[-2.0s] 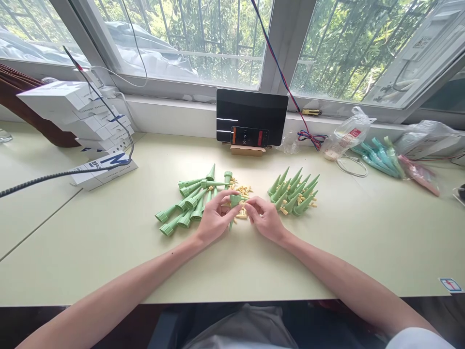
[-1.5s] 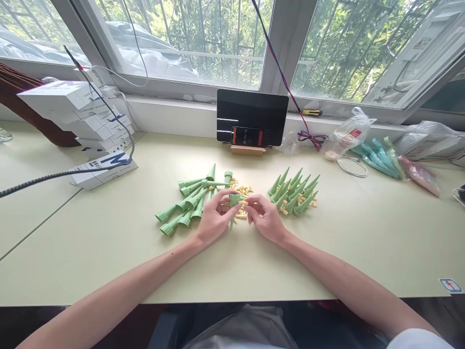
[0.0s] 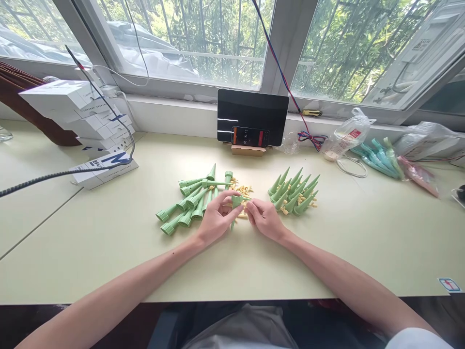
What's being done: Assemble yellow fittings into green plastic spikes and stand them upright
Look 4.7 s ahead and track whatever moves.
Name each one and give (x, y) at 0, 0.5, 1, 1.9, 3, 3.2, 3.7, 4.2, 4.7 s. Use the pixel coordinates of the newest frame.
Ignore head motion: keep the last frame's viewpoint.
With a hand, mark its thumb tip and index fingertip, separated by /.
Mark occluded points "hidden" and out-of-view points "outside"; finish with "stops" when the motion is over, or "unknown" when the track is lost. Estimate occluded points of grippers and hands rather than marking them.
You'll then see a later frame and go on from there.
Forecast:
left hand: (245, 207)/(242, 198) (244, 205)/(240, 196) (245, 205)/(240, 196) (246, 207)/(241, 196) (246, 209)/(241, 195) (247, 209)/(242, 196) (248, 209)/(243, 196) (244, 203)/(239, 196) (233, 192)/(226, 203)
right hand: (247, 203)/(249, 216) (245, 207)/(246, 206) (244, 207)/(246, 205) (246, 206)/(248, 208) (247, 205)/(249, 209) (248, 204)/(249, 211) (249, 203)/(251, 212) (248, 203)/(248, 210) (243, 220)/(240, 210)

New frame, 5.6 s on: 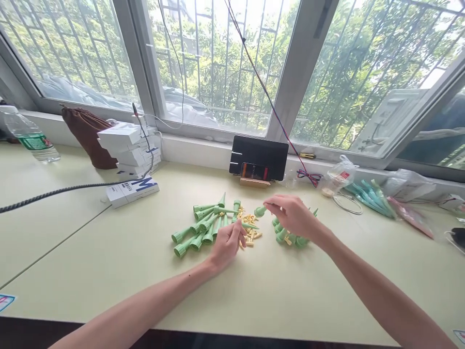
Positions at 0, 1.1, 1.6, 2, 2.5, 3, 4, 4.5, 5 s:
green plastic spike: (262, 210) (276, 210) stops
green plastic spike: (246, 225) (246, 225) (246, 225) (246, 225) (246, 225) (248, 218) (252, 217) (257, 219) (254, 207)
left hand: (242, 220)/(246, 237) (249, 227)/(249, 244) (250, 229)/(250, 244) (255, 241)/(243, 256) (255, 247)/(249, 258) (255, 246)/(246, 258) (234, 213)/(244, 224) (242, 219)/(241, 229) (239, 214)/(240, 219)
right hand: (268, 204)/(263, 212) (284, 202)/(280, 204) (275, 194)/(281, 198) (252, 223)/(252, 227) (250, 227)/(248, 231) (251, 227)/(248, 230) (255, 227)/(250, 228) (259, 222)/(258, 220) (254, 229)/(251, 226)

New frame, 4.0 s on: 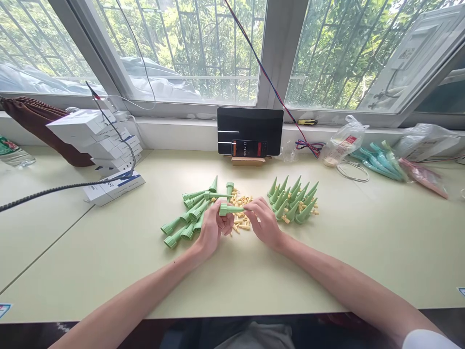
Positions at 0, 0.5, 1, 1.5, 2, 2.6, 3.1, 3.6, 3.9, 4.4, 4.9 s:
green plastic spike: (230, 209) (236, 211) (232, 197) (227, 192) (227, 193) (233, 198) (236, 199) (240, 202) stops
left hand: (221, 200)/(234, 210) (231, 205)/(232, 216) (227, 201)/(229, 206) (227, 202)/(226, 201) (226, 202)/(227, 202) (232, 205)/(235, 205) (234, 206)/(239, 203) (237, 209)/(243, 203) (238, 210)/(243, 205) (239, 210)/(241, 206) (243, 212)/(241, 207)
right hand: (247, 212)/(242, 213) (251, 206)/(250, 203) (247, 213)/(243, 210) (245, 227)/(245, 225) (244, 227)/(247, 227) (243, 221)/(242, 225) (255, 213)/(247, 214) (255, 211)/(245, 210) (254, 211)/(245, 209) (255, 211)/(244, 209) (255, 210)/(248, 203)

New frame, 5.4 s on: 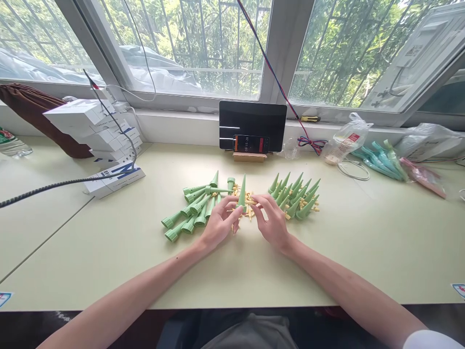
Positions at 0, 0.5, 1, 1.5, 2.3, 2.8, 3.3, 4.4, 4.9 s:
green plastic spike: (242, 197) (243, 195) (246, 194) (247, 197) (242, 201) (244, 205) stops
small yellow fitting: (250, 203) (250, 202) (249, 203) (247, 209) (243, 210) (247, 213) stops
left hand: (245, 208)/(244, 203) (246, 209)/(244, 202) (242, 205)/(244, 195) (244, 205)/(248, 199) (249, 212)/(246, 199) (250, 217)/(248, 202) (253, 224)/(255, 208) (251, 219)/(249, 210) (251, 219)/(247, 213)
right hand: (255, 207)/(249, 199) (255, 207)/(249, 199) (250, 210)/(247, 203) (247, 216)/(246, 208) (247, 215)/(243, 205) (252, 208)/(253, 194) (249, 214)/(250, 195) (249, 210)/(246, 193) (250, 210)/(246, 193)

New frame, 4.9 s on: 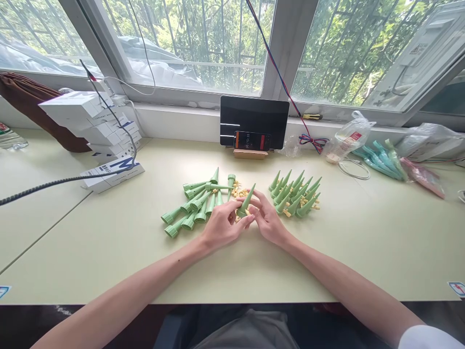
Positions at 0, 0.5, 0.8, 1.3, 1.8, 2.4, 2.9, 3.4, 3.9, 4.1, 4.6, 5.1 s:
right hand: (251, 207)/(246, 189) (250, 208)/(249, 196) (250, 208)/(251, 195) (249, 207)/(250, 196) (249, 206)/(247, 189) (249, 206)/(246, 189) (250, 207)/(251, 194) (250, 207)/(256, 198) (248, 206)/(250, 193) (248, 206)/(249, 192) (250, 205)/(248, 190) (250, 207)/(251, 196)

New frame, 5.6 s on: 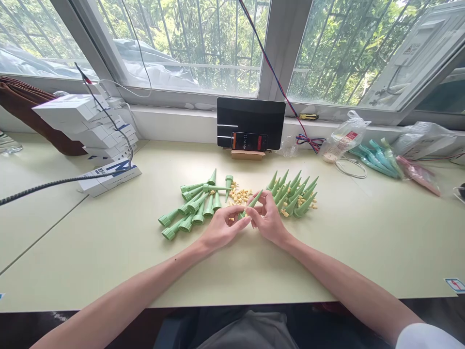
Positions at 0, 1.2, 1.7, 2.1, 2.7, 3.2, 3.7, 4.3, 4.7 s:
right hand: (246, 208)/(254, 201) (248, 206)/(246, 193) (247, 208)/(251, 199) (246, 209)/(251, 199) (247, 207)/(246, 193) (247, 207)/(247, 194) (247, 208)/(253, 200) (245, 208)/(247, 195) (248, 206)/(244, 194)

